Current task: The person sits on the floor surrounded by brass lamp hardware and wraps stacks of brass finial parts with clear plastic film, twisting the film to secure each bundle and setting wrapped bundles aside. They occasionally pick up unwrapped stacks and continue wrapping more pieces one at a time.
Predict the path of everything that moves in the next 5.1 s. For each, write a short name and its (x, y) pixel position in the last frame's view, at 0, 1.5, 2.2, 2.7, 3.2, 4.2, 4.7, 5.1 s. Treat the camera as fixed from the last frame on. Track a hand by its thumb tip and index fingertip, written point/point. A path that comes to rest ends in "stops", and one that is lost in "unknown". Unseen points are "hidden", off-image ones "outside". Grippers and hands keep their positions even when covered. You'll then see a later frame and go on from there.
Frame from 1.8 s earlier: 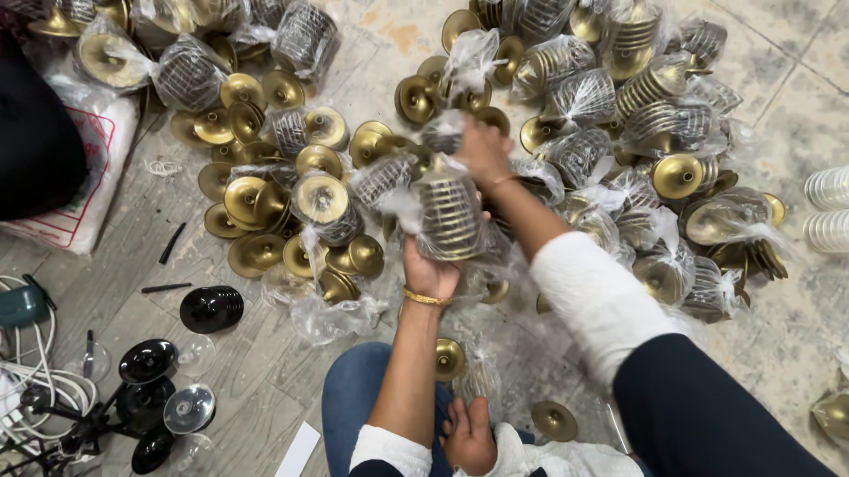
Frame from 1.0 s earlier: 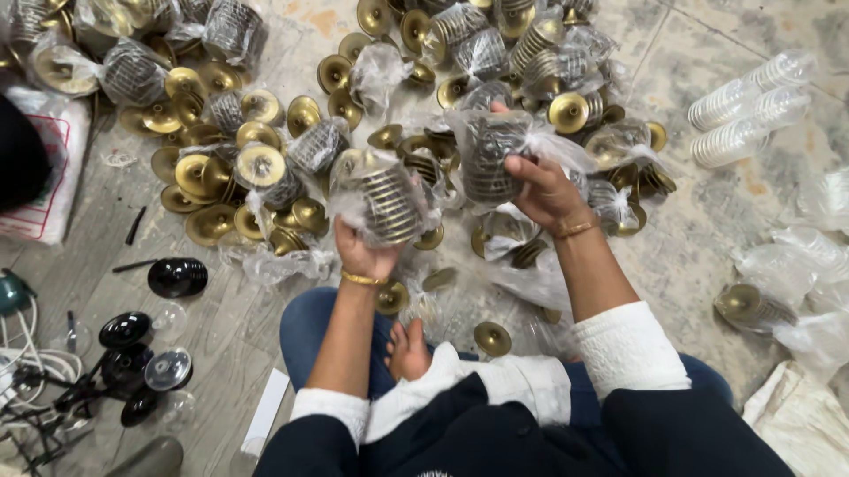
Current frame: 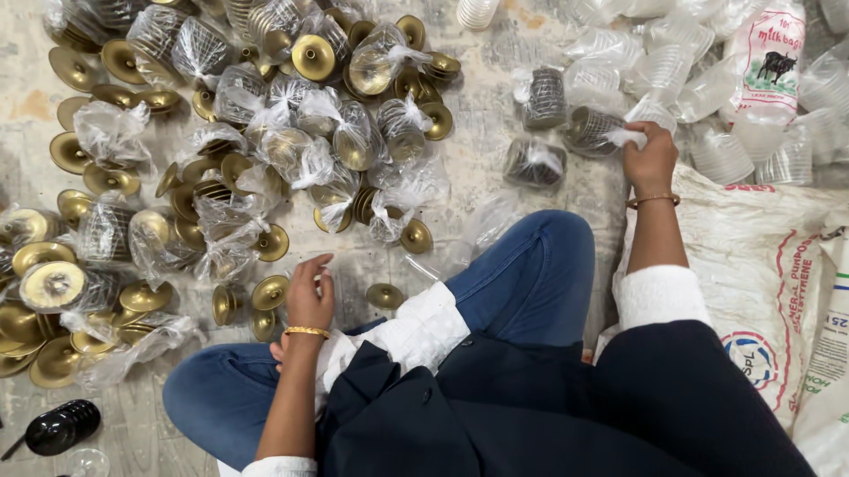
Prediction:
wrapped stack of brass discs: (594, 131) (627, 154) stops
wrapped stack of brass discs: hidden (224, 194) (189, 186) (176, 183) (143, 179) (155, 183) (104, 210) (163, 270)
wrapped stack of brass discs: hidden hidden (176, 40) (197, 94) (237, 132) (191, 136) (233, 160) (297, 185)
left hand: (328, 268)/(329, 253) (281, 235)/(274, 219) (170, 204)/(187, 184) (169, 211)/(184, 185) (125, 208)/(164, 155) (139, 214)/(172, 166) (87, 242)/(126, 151) (139, 300)/(182, 173)
right hand: (627, 138)/(630, 121) (241, 55)/(194, 29) outside (214, 119)/(186, 68) (243, 106)/(231, 119) (215, 169)/(192, 104) (257, 163)/(229, 118) (310, 210)/(300, 141)

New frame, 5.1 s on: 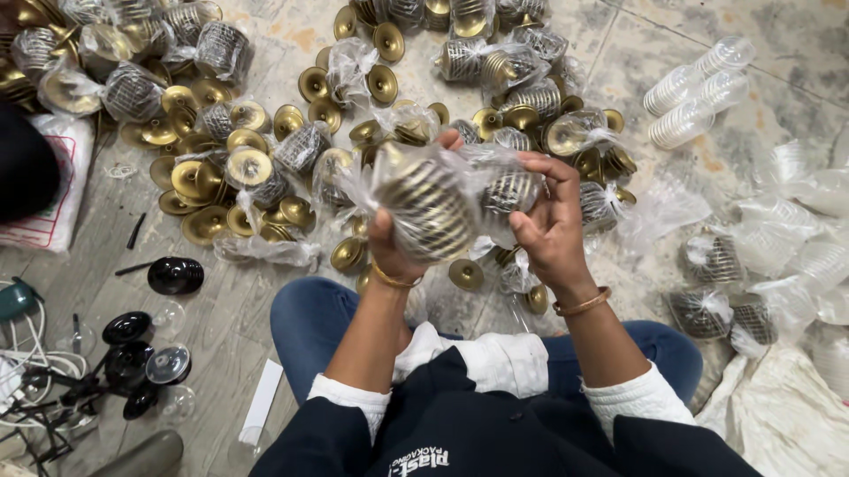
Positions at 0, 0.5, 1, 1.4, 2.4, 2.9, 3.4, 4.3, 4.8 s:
wrapped stack of brass discs: (424, 201) (454, 228) (457, 222) (475, 217) (595, 274) (619, 284) (638, 257) stops
wrapped stack of brass discs: (507, 192) (543, 231) (585, 254) (587, 250) (650, 278) (685, 271) stops
crumpled clear plastic scrap: hidden hidden hidden hidden hidden hidden (540, 249) (540, 249) (408, 274)
left hand: (380, 213)/(438, 139) (401, 235)/(459, 181) (406, 201)/(476, 176) (445, 205)/(477, 204) (584, 266)/(576, 264) (497, 289)/(516, 275) (459, 326)/(483, 317) (481, 263)/(498, 243) (394, 276)/(396, 263)
right hand: (514, 216)/(533, 162) (551, 261)/(555, 197) (606, 271)/(601, 223) (608, 268)/(607, 225) (661, 282)/(674, 273) (608, 304)/(614, 279) (578, 231)/(603, 192) (554, 240)/(572, 241) (415, 281)/(413, 263)

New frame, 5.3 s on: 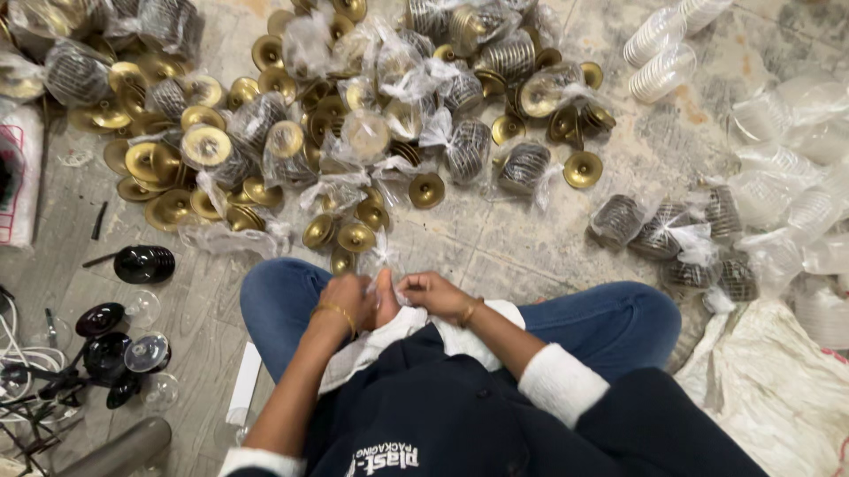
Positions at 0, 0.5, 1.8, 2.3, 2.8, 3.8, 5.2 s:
wrapped stack of brass discs: hidden hidden (332, 162) (334, 160) (335, 157) (424, 213) (650, 244)
wrapped stack of brass discs: hidden hidden hidden hidden (419, 57) (516, 220) (702, 237)
crumpled clear plastic scrap: (385, 289) (351, 296) stops
left hand: (374, 293)/(369, 289) (353, 207)/(356, 195) (285, 137)/(307, 115) (286, 130)/(307, 111) (287, 140)/(320, 116) (381, 186)/(442, 168) (368, 192)/(365, 178)
right hand: (401, 295)/(395, 295) (457, 162)/(457, 144) (408, 43)/(417, 17) (430, 33)/outside (431, 59)/(435, 35) (565, 191)/(502, 183) (674, 268)/(691, 256)

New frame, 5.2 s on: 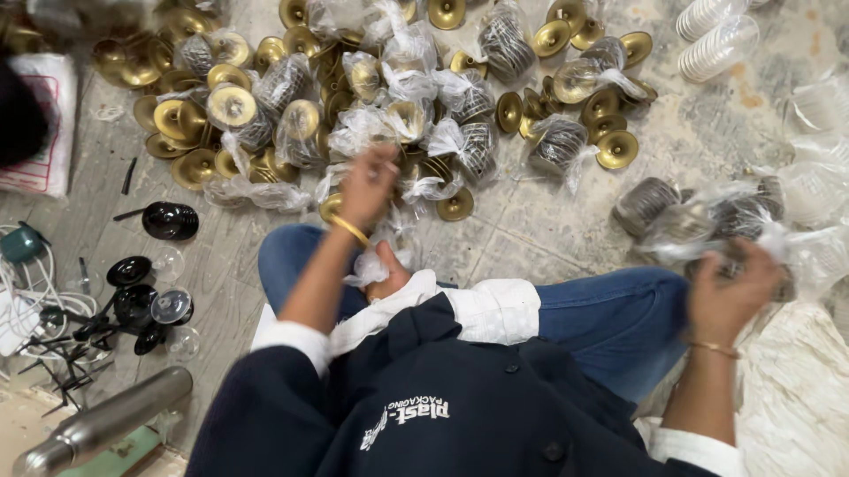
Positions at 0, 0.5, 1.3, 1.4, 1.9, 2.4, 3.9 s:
wrapped stack of brass discs: (683, 236) (663, 243) stops
wrapped stack of brass discs: (283, 82) (317, 95) (428, 173) (436, 190) (452, 200) (462, 185) (392, 121)
left hand: (391, 164)/(389, 149) (337, 122)/(303, 82) (394, 163)/(448, 131) (405, 163)/(461, 137) (441, 173)/(491, 158) (480, 206)/(441, 156) (399, 64)/(395, 70)
right hand: (707, 263)/(727, 252) (650, 252)/(666, 242) (507, 216)/(511, 182) (490, 224)/(496, 178) (504, 233)/(508, 196) (492, 215)/(503, 193) (409, 137)/(415, 108)

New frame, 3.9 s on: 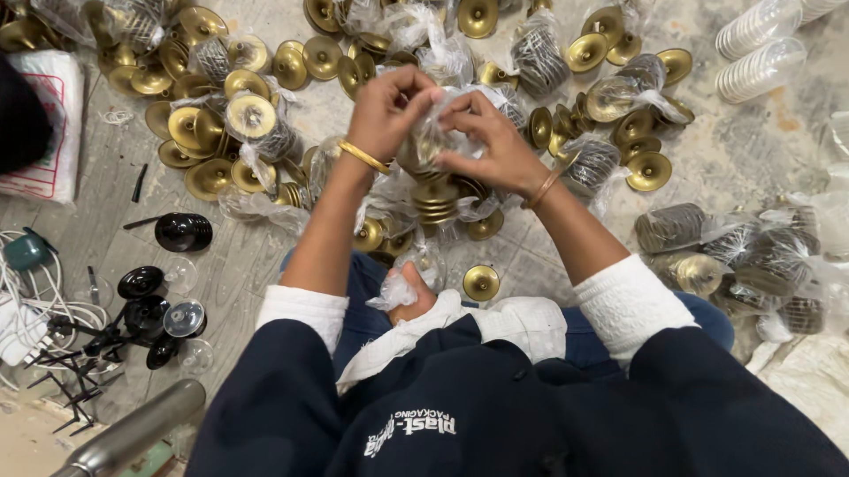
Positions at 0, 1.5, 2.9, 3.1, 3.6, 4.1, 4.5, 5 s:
wrapped stack of brass discs: hidden (330, 159) (459, 140) (442, 133) (467, 113) (456, 155) (454, 165) hidden
left hand: (435, 87)/(429, 92) (325, 130)/(331, 130) (482, 157)/(441, 108) (480, 135)/(414, 97) (421, 130)/(406, 110) (457, 166)/(467, 118) (425, 146)/(438, 130) (404, 51)/(417, 52)
right hand: (442, 164)/(448, 133) (549, 192)/(557, 193) (497, 126)/(500, 133) (477, 140)/(480, 145) (490, 120)/(513, 137) (483, 155)/(491, 158) (510, 124)/(506, 127) (497, 74)/(517, 97)

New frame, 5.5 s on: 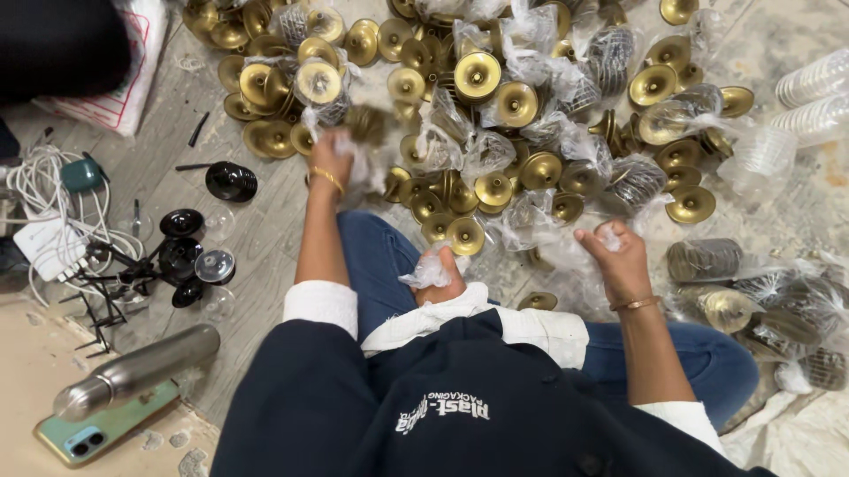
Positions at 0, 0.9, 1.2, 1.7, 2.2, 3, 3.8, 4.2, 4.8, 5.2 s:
plastic bag of brass discs: (363, 139) (500, 188) (486, 178) (470, 196) (475, 169) (533, 232) hidden hidden hidden hidden
wrapped stack of brass discs: hidden (335, 113) (335, 113) (335, 113) (335, 113) (382, 94) (467, 203) (458, 200) (505, 138) (467, 146)
left hand: (353, 148)/(345, 132) (488, 192)/(492, 173) (449, 178)/(469, 177) (437, 169)/(453, 169) (441, 126)/(443, 130) (391, 127)/(381, 103) (460, 186)/(457, 163) (435, 158)/(451, 159) (446, 132)/(456, 125) (443, 135)/(458, 115)
right hand: (582, 232)/(594, 235) (511, 216)/(506, 205) (514, 202)/(520, 184) (489, 181)/(501, 182) (525, 142)/(522, 144) (553, 216)/(546, 205) (502, 199)/(505, 185) (531, 178)/(522, 167) (550, 135)/(546, 132) (497, 190)/(493, 183)

